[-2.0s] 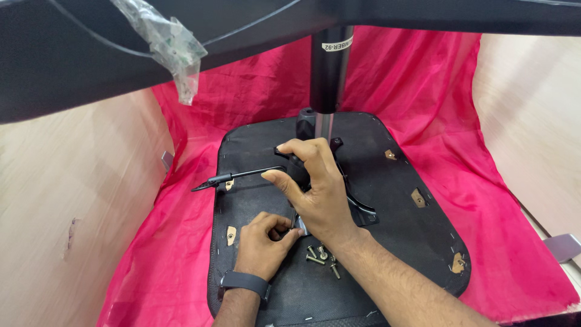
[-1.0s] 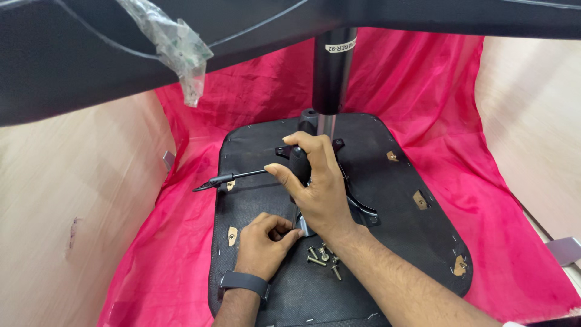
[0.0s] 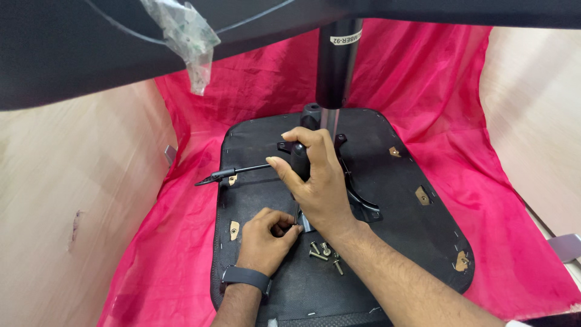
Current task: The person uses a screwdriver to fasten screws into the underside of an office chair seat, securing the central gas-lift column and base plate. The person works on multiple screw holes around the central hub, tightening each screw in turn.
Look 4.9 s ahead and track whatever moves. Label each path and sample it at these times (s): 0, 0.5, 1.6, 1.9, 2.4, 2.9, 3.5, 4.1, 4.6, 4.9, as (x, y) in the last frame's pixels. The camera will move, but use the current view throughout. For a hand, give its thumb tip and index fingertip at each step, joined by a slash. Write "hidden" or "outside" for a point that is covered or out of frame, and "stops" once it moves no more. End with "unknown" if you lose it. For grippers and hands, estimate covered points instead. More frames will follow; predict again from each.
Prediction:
right hand: (269, 160)/(286, 131) (273, 164)/(286, 132) (274, 163)/(280, 127) (274, 161)/(290, 131) (278, 163)/(289, 134) (276, 164)/(288, 136) (271, 168)/(286, 128) (284, 166)/(291, 128) (291, 163)/(295, 125) (279, 166)/(291, 143)

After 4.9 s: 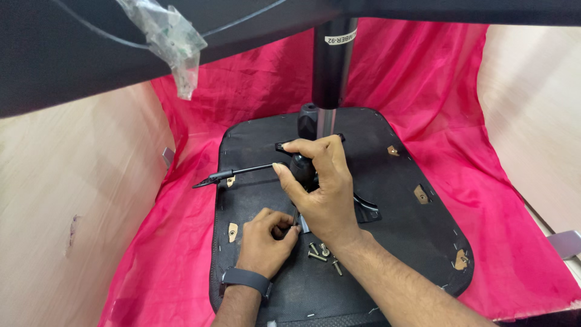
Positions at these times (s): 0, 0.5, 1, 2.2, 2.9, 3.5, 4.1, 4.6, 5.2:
black-handled screwdriver: (302, 176) (301, 171) (299, 172) (299, 168) (300, 162) (298, 171) (302, 166) (310, 168) (302, 170)
right hand: (278, 167)/(289, 144) (277, 170)/(292, 139) (274, 173)/(291, 137) (275, 166)/(282, 128) (284, 166)/(299, 121) (269, 174)/(283, 142) (289, 172)/(292, 128) (298, 172)/(304, 134) (287, 175)/(301, 126)

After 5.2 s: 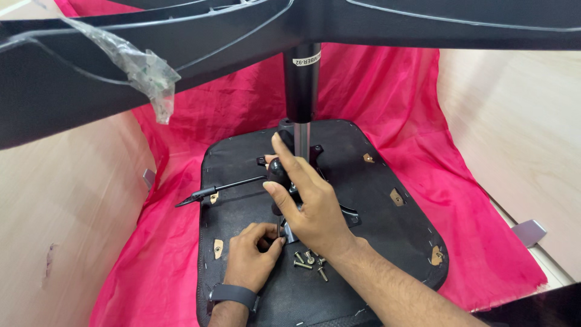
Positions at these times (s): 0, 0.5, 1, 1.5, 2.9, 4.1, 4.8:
black-handled screwdriver: (280, 181) (280, 182) (283, 185) (279, 195) (281, 191) (279, 191) (284, 191)
right hand: (266, 186)/(277, 141) (272, 187)/(270, 148) (273, 188)/(277, 155) (279, 184)/(275, 153) (258, 200)/(263, 162) (263, 195)/(264, 158) (271, 197)/(273, 163)

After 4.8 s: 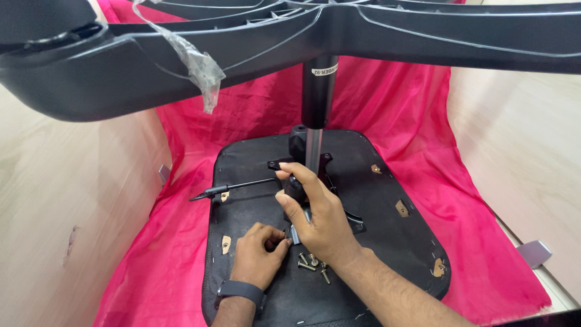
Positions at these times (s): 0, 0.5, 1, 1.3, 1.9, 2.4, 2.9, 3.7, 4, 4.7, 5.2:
black-handled screwdriver: (293, 193) (297, 193) (291, 198) (293, 193) (293, 186) (291, 194) (340, 183) (414, 188) (382, 187) (367, 186) (367, 186)
silver screw: (314, 261) (314, 261) (314, 261) (314, 261) (314, 261) (314, 261) (314, 261) (317, 247) (315, 232) (292, 209) (291, 210)
left hand: (288, 242)/(283, 239) (287, 240)/(283, 235) (289, 239)/(284, 234) (289, 240)/(284, 237) (287, 241)/(283, 237) (287, 239)/(283, 236) (292, 236)/(285, 226) (317, 248)/(315, 244) (316, 234)/(312, 233) (295, 208)/(290, 208) (295, 210)/(290, 209)
right hand: (280, 198)/(284, 166) (276, 189)/(288, 169) (271, 185)/(258, 155) (268, 176)/(279, 191) (282, 179)/(285, 154) (268, 189)/(283, 170) (343, 152)/(362, 140) (435, 180)/(451, 193) (390, 189)/(413, 187) (358, 213)/(355, 208) (357, 212)/(353, 206)

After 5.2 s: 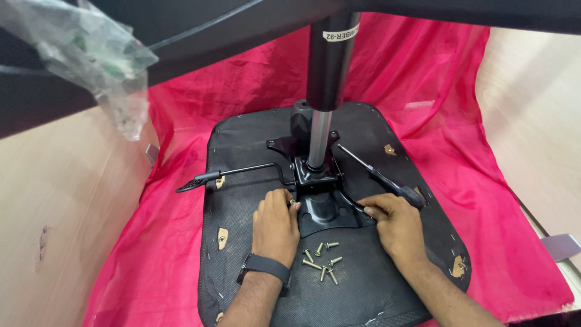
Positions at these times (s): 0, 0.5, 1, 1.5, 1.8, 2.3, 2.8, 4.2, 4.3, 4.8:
black-handled screwdriver: (384, 179) (384, 179) (384, 179) (379, 180) (385, 177) (423, 154) (414, 172) (402, 165) (405, 167) (415, 170)
silver screw: (292, 202) (298, 200) (365, 213) (369, 217) (369, 217) (371, 218) (368, 217) stops
left hand: (296, 203)/(290, 201) (304, 203)/(297, 199) (366, 215)/(362, 211) (366, 219)/(364, 218) (369, 219)/(362, 216) (372, 223)/(364, 217) (369, 220)/(362, 215) stops
right hand: (366, 208)/(362, 200) (365, 208)/(360, 201) (372, 207)/(366, 199) (386, 206)/(412, 180) (389, 196)/(410, 182) (422, 133)/(443, 127) (430, 132)/(435, 133) (398, 152)/(425, 104) (402, 151)/(433, 99) (417, 155)/(442, 114)

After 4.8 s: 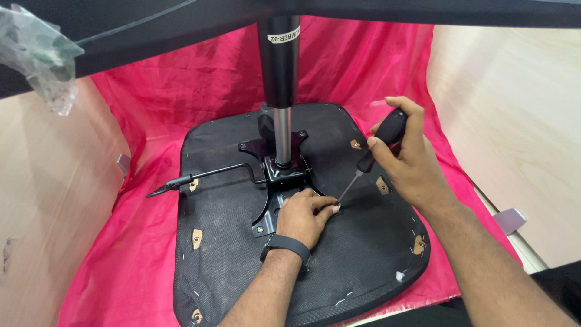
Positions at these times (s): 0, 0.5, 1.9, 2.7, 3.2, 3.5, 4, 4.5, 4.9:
black-handled screwdriver: (372, 155) (381, 158) (357, 168) (359, 161) stops
right hand: (372, 142)/(389, 103) (385, 142)/(406, 105) (338, 142)/(356, 117) (364, 132)/(375, 101) (355, 138)/(374, 104) (339, 137)/(361, 115) (336, 134)/(355, 104) (349, 133)/(360, 102) (344, 131)/(360, 105)

